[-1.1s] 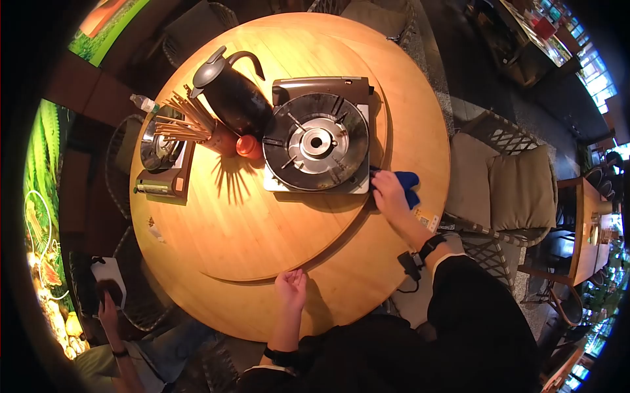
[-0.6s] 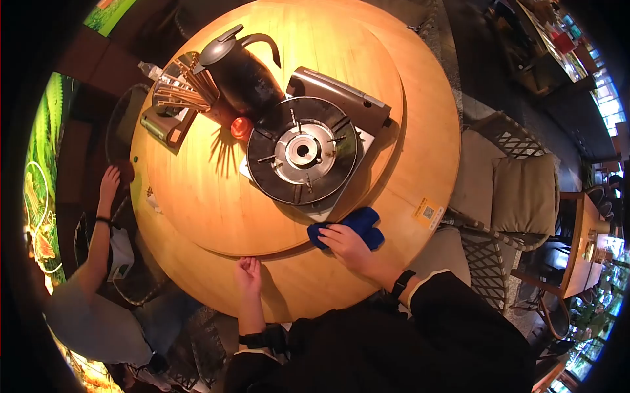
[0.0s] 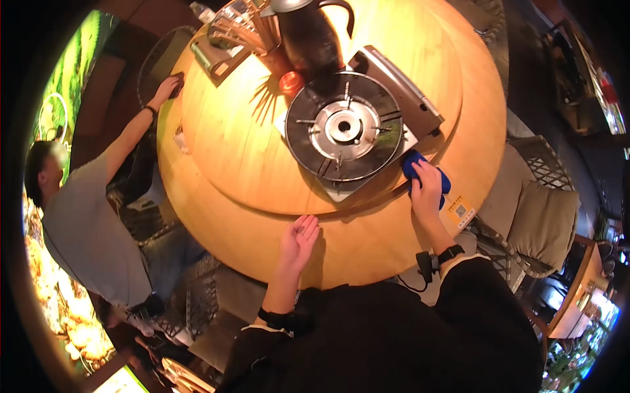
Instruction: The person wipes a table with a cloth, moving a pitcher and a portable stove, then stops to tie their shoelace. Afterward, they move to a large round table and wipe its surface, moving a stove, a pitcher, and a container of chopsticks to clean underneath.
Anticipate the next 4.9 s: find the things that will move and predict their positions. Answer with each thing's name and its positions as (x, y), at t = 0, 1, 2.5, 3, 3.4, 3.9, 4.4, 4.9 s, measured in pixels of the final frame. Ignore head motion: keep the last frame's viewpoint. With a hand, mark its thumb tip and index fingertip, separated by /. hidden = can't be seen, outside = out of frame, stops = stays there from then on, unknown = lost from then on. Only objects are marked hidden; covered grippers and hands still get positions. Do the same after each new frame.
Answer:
blue cloth: (425, 177) (369, 223) (416, 176) (396, 217) (428, 196) (435, 126) (417, 61) (441, 84)
round wooden lazy Susan: (320, 106) (331, 99) (339, 101) stops
left hand: (296, 222)/(306, 214) (263, 212)/(276, 212) (351, 222)/(366, 213) (391, 223)/(404, 220) (390, 232)/(385, 226) (299, 225)/(308, 223) (311, 219)/(321, 216) (318, 216)/(330, 211)
right hand: (418, 178)/(416, 163) (341, 231)/(335, 220) (414, 161)/(407, 149) (398, 218)/(401, 208) (455, 171)/(451, 167) (411, 150)/(405, 135) (393, 64)/(388, 52) (439, 103)/(430, 87)

